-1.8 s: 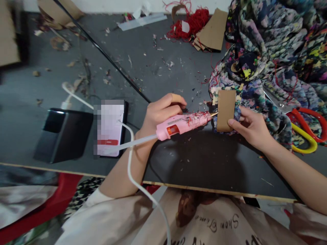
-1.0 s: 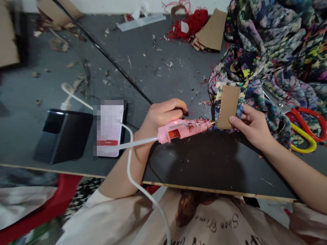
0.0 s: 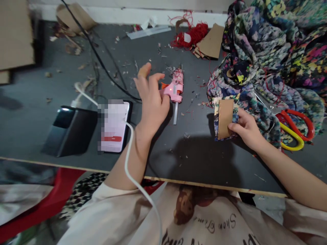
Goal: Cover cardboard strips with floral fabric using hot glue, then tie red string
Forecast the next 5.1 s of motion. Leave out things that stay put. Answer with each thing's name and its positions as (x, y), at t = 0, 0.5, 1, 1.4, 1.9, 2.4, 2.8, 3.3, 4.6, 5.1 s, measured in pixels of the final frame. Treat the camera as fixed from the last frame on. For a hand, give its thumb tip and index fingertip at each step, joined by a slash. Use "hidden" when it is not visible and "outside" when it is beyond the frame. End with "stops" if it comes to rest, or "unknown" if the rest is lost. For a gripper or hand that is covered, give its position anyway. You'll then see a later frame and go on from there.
cardboard strip backed with floral fabric: (225, 118) (219, 133) (219, 137) (219, 139) (219, 141) (218, 142) (221, 140) stops
left hand: (172, 88)/(165, 80) (214, 118)/(212, 123) (214, 121)/(212, 127) (215, 124)/(211, 130) (216, 127)/(207, 133) (216, 128)/(207, 135) (214, 124)/(211, 130) (218, 127)/(210, 130) (219, 129)/(208, 133) (219, 128)/(208, 133)
right hand: (223, 123)/(218, 113) (217, 130)/(211, 124) (215, 134)/(213, 133) (215, 136)/(212, 136) (214, 139)/(216, 140) (214, 141)/(217, 141) (216, 137)/(210, 132) (215, 136)/(212, 134) (215, 136)/(214, 137) (213, 138)/(211, 135)

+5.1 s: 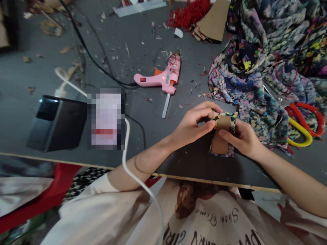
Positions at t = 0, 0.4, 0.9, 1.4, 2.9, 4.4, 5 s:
cardboard strip backed with floral fabric: (222, 135) (224, 131) (223, 131) (224, 130) (222, 125) stops
left hand: (221, 121)/(209, 127) (220, 119)/(211, 126) (220, 117)/(211, 126) (224, 120)/(213, 126) (216, 118)/(206, 125) stops
right hand: (215, 132)/(213, 129) (218, 127)/(216, 122) (218, 127)/(218, 126) (220, 124)/(222, 126) (222, 125)/(213, 118) (222, 128)/(220, 124) (222, 128)/(219, 125)

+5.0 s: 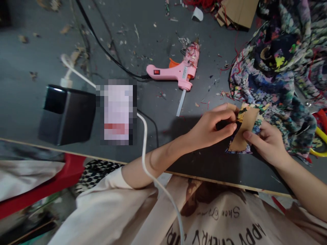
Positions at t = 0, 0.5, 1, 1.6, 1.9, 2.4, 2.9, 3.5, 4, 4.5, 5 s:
left hand: (238, 124)/(228, 131) (237, 124)/(227, 129) (238, 126)/(228, 131) (243, 128)/(229, 132) (246, 122)/(235, 127) (241, 123)/(232, 127) (239, 125)/(228, 129) (241, 124)/(227, 130) (242, 124)/(232, 131) stops
right hand: (241, 132)/(236, 127) (240, 132)/(234, 124) (240, 134)/(233, 131) (241, 131)/(235, 127) (247, 126)/(240, 121) (244, 128)/(238, 124) (241, 131)/(239, 129) (241, 131)/(239, 128) (246, 125)/(238, 117) (245, 126)/(238, 119) (243, 129)/(240, 126)

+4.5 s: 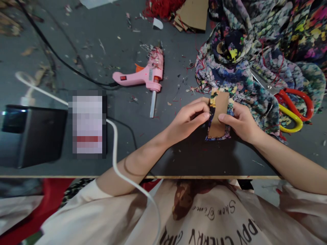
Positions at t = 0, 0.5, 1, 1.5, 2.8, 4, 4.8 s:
left hand: (211, 113)/(203, 122) (211, 115)/(201, 123) (216, 118)/(200, 125) (210, 116)/(203, 123) (212, 117)/(206, 123) (212, 121)/(201, 125) (213, 116)/(206, 123)
right hand: (216, 115)/(211, 111) (215, 118)/(213, 116) (214, 122)/(214, 122) (216, 115)/(211, 109) (216, 114)/(210, 106) (212, 119)/(212, 116) (218, 111)/(214, 104)

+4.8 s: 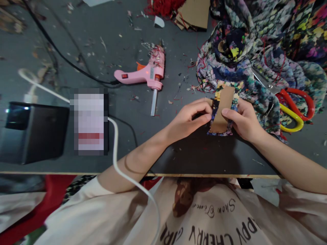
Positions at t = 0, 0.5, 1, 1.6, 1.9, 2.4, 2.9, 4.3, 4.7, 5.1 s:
cardboard strip backed with floral fabric: (223, 110) (222, 112) (221, 112) (224, 108) (223, 109) (226, 106) (222, 93) (224, 93) (223, 94) (225, 96)

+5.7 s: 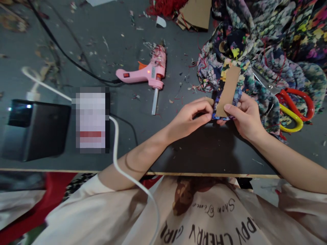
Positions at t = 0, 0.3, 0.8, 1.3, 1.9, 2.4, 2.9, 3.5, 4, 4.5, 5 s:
cardboard strip backed with floral fabric: (229, 92) (229, 92) (229, 93) (225, 96) (231, 91) (235, 97) (237, 104) (238, 110) (227, 122) (219, 129) (241, 105)
left hand: (214, 115)/(208, 120) (216, 114)/(207, 121) (212, 114)/(205, 121) (212, 116)/(203, 123) (211, 114)/(209, 118) (209, 113)/(207, 117) (209, 115)/(207, 118) (208, 113)/(208, 116) (209, 116)/(210, 117) (213, 119)/(212, 119) (208, 109)/(213, 107)
right hand: (222, 104)/(222, 99) (221, 104)/(221, 99) (217, 106)/(222, 99) (215, 112)/(220, 103) (221, 104)/(224, 98) (217, 109)/(223, 110) (217, 113)/(224, 125) (217, 120)/(212, 113) (212, 131)/(206, 114) (208, 135)/(202, 116) (220, 114)/(214, 111)

